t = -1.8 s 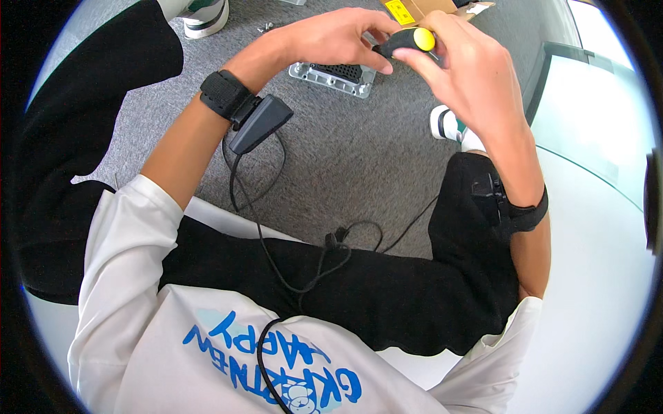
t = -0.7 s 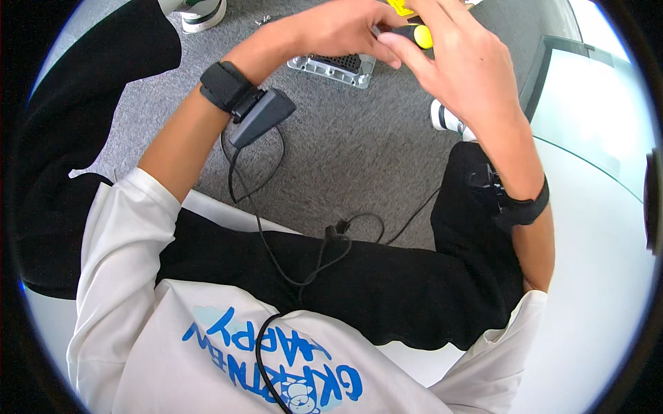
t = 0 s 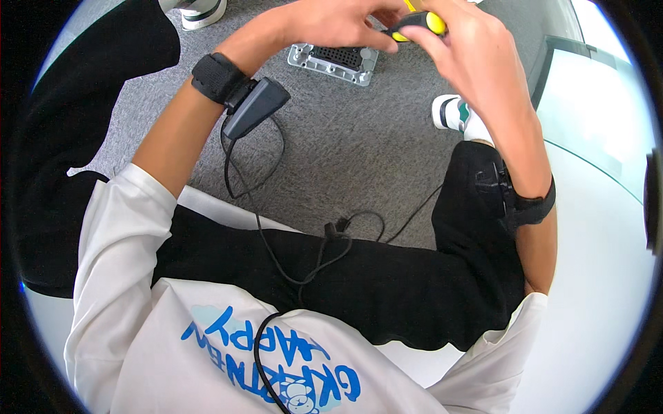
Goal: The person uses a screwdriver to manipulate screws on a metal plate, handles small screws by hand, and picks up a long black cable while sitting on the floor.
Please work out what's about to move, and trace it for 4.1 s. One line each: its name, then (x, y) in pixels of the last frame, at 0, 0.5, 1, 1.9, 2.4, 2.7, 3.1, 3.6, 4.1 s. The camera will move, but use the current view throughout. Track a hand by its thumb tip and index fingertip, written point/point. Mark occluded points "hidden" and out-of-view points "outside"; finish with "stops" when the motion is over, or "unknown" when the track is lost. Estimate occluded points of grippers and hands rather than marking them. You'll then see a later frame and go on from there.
large black and yellow screwdriver: (406, 26) (401, 37) (402, 37) (400, 24) (404, 30) (400, 32) (404, 40) (399, 37) (404, 33)
left hand: (395, 50)/(409, 28) (400, 58)/(416, 34) (400, 58)/(416, 29) (389, 46)/(389, 28) (390, 36)/(391, 18) (397, 60)/(407, 38) (392, 54)/(403, 34) (393, 56)/(414, 29) (397, 51)/(408, 31)
right hand: (398, 23)/(431, 11) (413, 31)/(431, 21) (413, 27)/(437, 24) (401, 41)/(412, 8) (402, 27)/(422, 10) (403, 38)/(425, 14) (420, 41)/(442, 25) (413, 30)/(434, 25) (420, 37)/(438, 28)

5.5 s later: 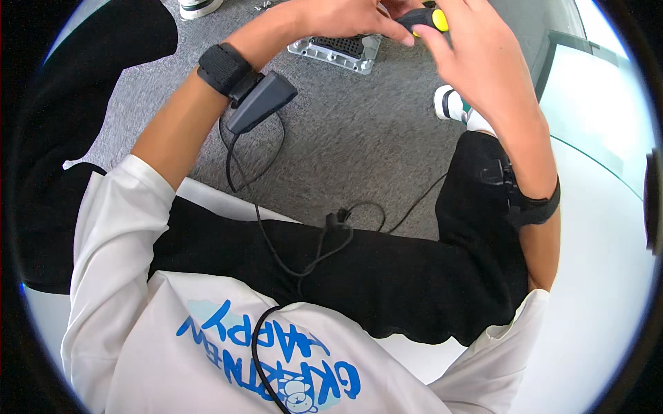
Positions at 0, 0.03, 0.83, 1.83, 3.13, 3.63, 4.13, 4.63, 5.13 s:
large black and yellow screwdriver: (412, 20) (415, 21) (406, 20) (404, 22) (403, 40) (412, 46) (411, 61) (406, 44) (401, 39)
left hand: (407, 40)/(426, 11) (405, 40)/(422, 12) (408, 42)/(423, 22) (396, 43)/(407, 17) (345, 53)/(306, 36) (348, 56)/(310, 39) (348, 55)/(309, 42) (347, 54)/(307, 41) (351, 52)/(309, 36)
right hand: (421, 31)/(425, 11) (421, 24)/(427, 3) (416, 20)/(438, 12) (406, 39)/(413, 9) (436, 45)/(434, 35) (423, 56)/(436, 45) (423, 77)/(433, 67) (435, 54)/(428, 43) (430, 49)/(429, 46)

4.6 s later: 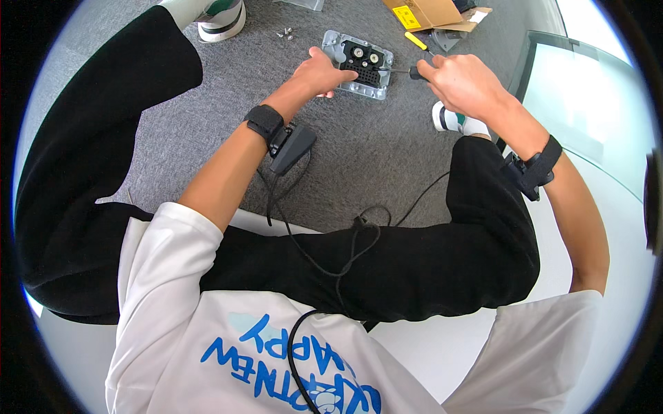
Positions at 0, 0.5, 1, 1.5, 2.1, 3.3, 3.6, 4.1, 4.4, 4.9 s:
left hand: (358, 77)/(316, 62) (361, 75)/(318, 57) (362, 79)/(316, 52) (363, 81)/(316, 42) (361, 79)/(314, 41) (324, 80)/(312, 56) (321, 78)/(307, 59) (322, 80)/(311, 61) stops
right hand: (440, 81)/(435, 72) (438, 79)/(437, 76) (436, 74)/(427, 65) (430, 73)/(426, 65) (425, 66)/(421, 59) (421, 73)/(432, 73) (422, 84)/(429, 83) (432, 69)/(420, 52) (433, 79)/(438, 71) (427, 77)/(442, 75)

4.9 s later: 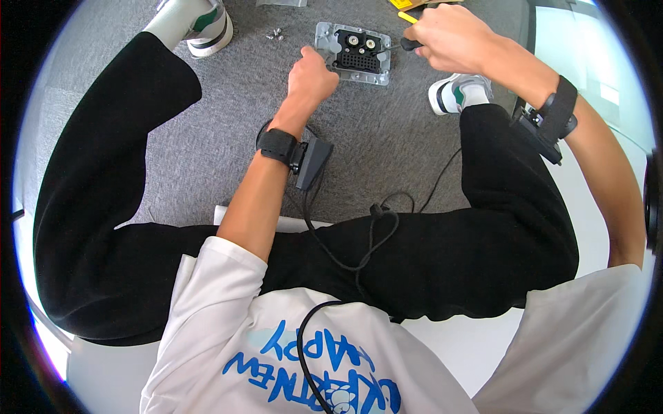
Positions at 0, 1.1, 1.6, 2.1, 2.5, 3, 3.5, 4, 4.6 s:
large black and yellow screwdriver: (409, 43) (397, 42) (397, 44) (386, 37) (378, 5) hidden hidden hidden (368, 33)
left hand: (327, 75)/(307, 58) (325, 76)/(312, 61) (324, 75)/(311, 60) (325, 76)/(309, 62) (367, 30)/outside (376, 30)/(374, 3) (391, 51)/(393, 11) (377, 44)/(362, 19) (372, 53)/(372, 19)
right hand: (426, 55)/(441, 50) (417, 50)/(405, 33) (416, 53)/(406, 37) (397, 33)/(386, 15) (377, 12)/outside (376, 17)/(390, 5) (400, 37)/(402, 23) (387, 43)/(382, 15) (384, 45)/(393, 29)

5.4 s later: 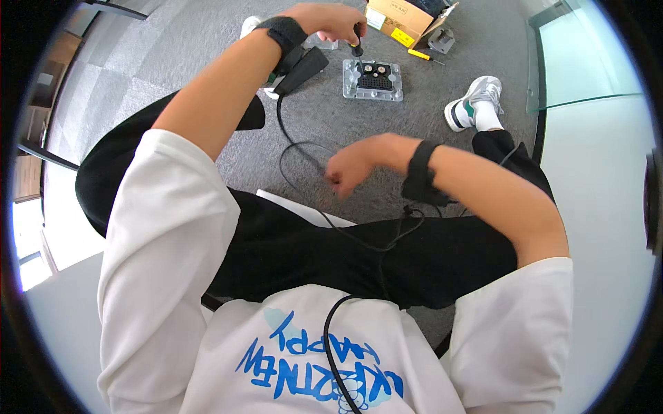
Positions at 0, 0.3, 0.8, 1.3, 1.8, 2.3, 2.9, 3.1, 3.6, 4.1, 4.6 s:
large black and yellow screwdriver: (356, 46) (363, 43) (369, 46) (358, 48) (360, 49) (363, 48) (361, 60) (370, 50) (372, 36) hidden hidden
metal plate with black perforated block: (372, 81) (372, 81) (372, 81) (372, 81) (372, 81) (372, 81) (372, 81) (365, 81) (368, 66) (374, 66) (374, 66)
long black cable: (331, 181) (432, 140) (535, 179) (404, 287) (378, 338) (358, 319) (331, 251) stops
left hand: (356, 43)/(360, 33) (359, 43)/(355, 39) (366, 40)/(361, 33) (359, 40)/(355, 35) (354, 43)/(347, 35) (340, 40)/(341, 32) (357, 51)/(360, 42) (359, 50)/(363, 40) (367, 42)/(369, 29) (357, 31)/(358, 29) (369, 45)/(364, 41)
right hand: (344, 199)/(343, 185) (440, 147)/(438, 134) (556, 194)/(551, 160) (488, 399)/(449, 362) outside/(362, 384) (379, 393)/(346, 356) (395, 107)/(376, 59) (381, 106)/(370, 64) (379, 90)/(375, 46) (482, 71)/(479, 33) (469, 148)/(462, 99)

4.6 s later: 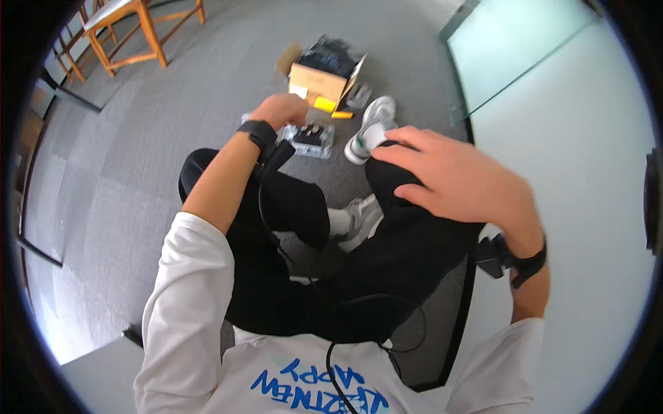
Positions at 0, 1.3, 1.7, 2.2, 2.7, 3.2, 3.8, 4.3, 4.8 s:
large black and yellow screwdriver: hidden (308, 118) (302, 108) (310, 101) (304, 112) (312, 122) (302, 120) stops
left hand: (297, 125)/(292, 122) (303, 124)/(299, 109) (310, 117)/(297, 101) (287, 149)/(276, 144) (299, 169)/(288, 174) (303, 164)/(281, 143) stops
right hand: (402, 189)/(385, 155) (446, 108)/(425, 89) (308, 107)/(305, 99) (315, 98)/(312, 89) (302, 106)/(309, 100) (310, 108)/(317, 99) (295, 106)/(300, 91) (306, 108)/(308, 90) (305, 105)/(307, 91)

